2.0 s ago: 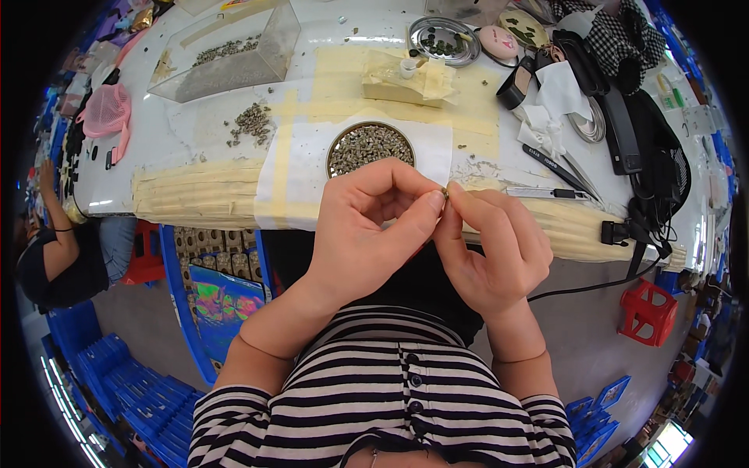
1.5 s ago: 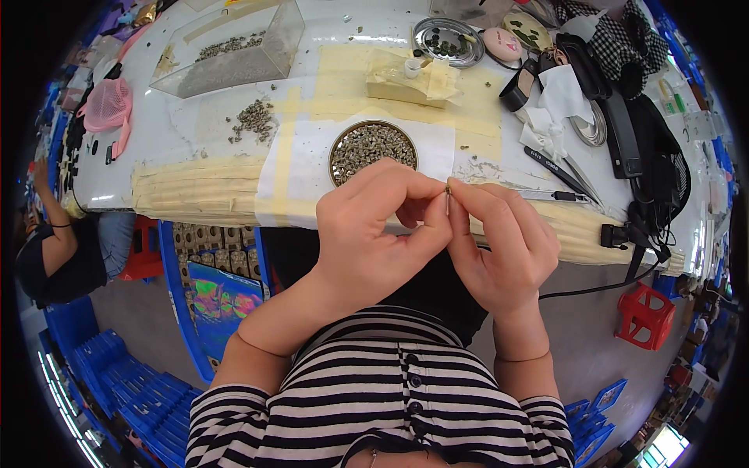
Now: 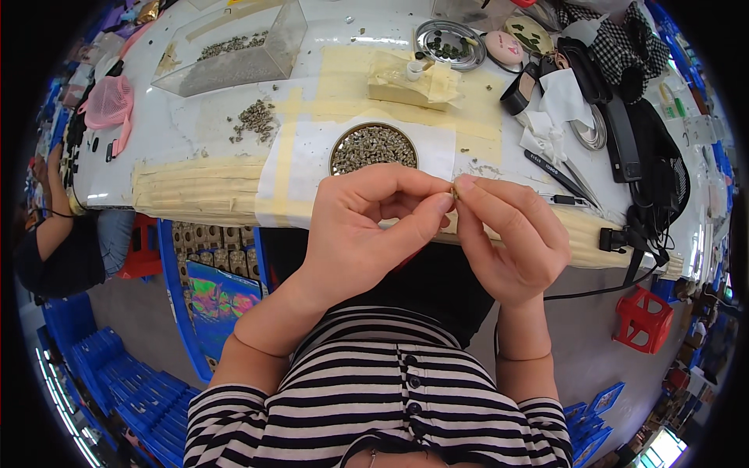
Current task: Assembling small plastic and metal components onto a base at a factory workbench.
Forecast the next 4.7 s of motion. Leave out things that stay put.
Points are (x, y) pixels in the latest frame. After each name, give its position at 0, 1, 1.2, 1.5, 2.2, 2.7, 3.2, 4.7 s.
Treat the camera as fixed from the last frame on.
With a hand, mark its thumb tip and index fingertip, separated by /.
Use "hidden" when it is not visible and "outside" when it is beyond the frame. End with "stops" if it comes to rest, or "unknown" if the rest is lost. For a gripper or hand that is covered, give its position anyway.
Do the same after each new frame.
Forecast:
small silver metal base: (453, 193) (446, 202) (444, 202) (445, 204) (448, 198) (449, 182) (447, 173) (441, 172)
left hand: (439, 202)/(447, 189) (430, 207)/(437, 207) (430, 211)/(436, 208) (427, 212)/(435, 204) (433, 204)/(437, 199) (434, 182)/(442, 180) (431, 171)/(440, 168) (426, 170)/(436, 170)
right hand: (460, 202)/(465, 182) (457, 203)/(458, 192) (458, 207)/(457, 194) (457, 208)/(459, 195) (458, 199)/(460, 190) (458, 187)/(459, 174) (457, 180)/(460, 164) (477, 183)/(482, 170)

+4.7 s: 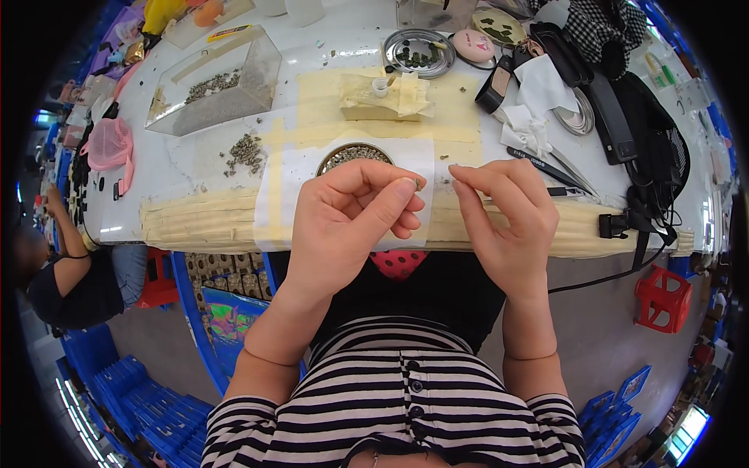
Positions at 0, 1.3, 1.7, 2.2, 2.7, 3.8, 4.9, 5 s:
small silver metal base: (418, 184) (427, 190) (426, 195) (421, 196) (417, 191) (412, 191) (406, 203) (406, 203)
left hand: (401, 184)/(414, 182) (413, 198)/(418, 182) (412, 203)/(417, 189) (413, 205)/(412, 197) (407, 202)/(412, 193) (387, 189)/(408, 191) (393, 208)/(400, 204) (392, 207)/(399, 203)
right hand: (460, 188)/(461, 175) (438, 196)/(443, 185) (438, 200)/(441, 190) (432, 200)/(436, 194) (440, 191)/(447, 183) (442, 200)/(445, 192) (476, 187)/(478, 182) (473, 187)/(477, 182)

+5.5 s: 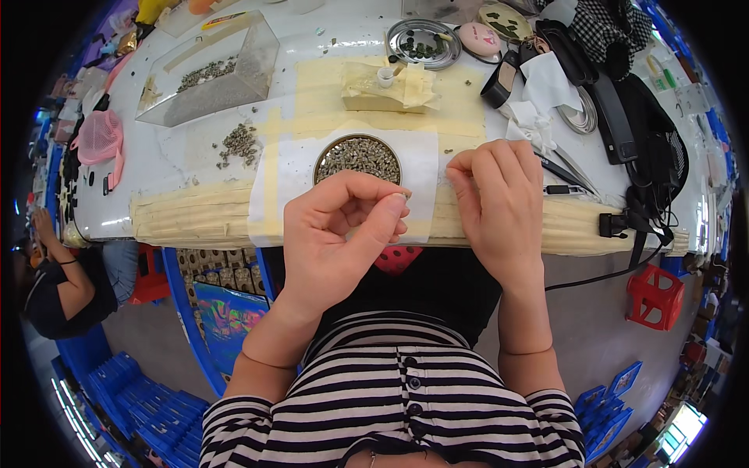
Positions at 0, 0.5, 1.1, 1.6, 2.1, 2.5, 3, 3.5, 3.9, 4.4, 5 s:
small silver metal base: (407, 195) (409, 188) (397, 180) (400, 183) (404, 184) (408, 187) (412, 194) (415, 204) (421, 202) (427, 207) (422, 209)
left hand: (392, 198)/(399, 193) (393, 195)/(408, 180) (374, 185)/(398, 175) (378, 188)/(399, 177) (389, 192)/(403, 176) (395, 198)/(403, 174) (399, 206)/(409, 183) (400, 216)/(413, 194) (406, 218)/(415, 192) (410, 220)/(420, 199) (404, 218)/(417, 201)
right hand: (455, 172)/(465, 172) (441, 183)/(456, 182) (434, 182)/(442, 173) (437, 186)/(444, 174) (448, 189)/(448, 168) (449, 192)/(448, 173) (439, 194)/(448, 177) (433, 196)/(442, 183) (438, 193)/(439, 182) (441, 185)/(433, 179) (447, 185)/(431, 178)

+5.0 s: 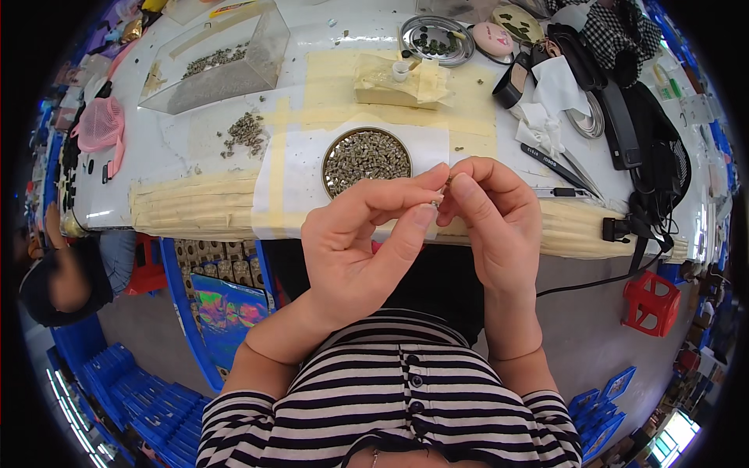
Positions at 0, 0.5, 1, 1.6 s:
small silver metal base: (434, 205) (436, 202) (425, 187) (431, 193)
left hand: (415, 213)/(429, 196) (417, 210)/(431, 194) (410, 195)/(423, 179) (416, 201)/(428, 183)

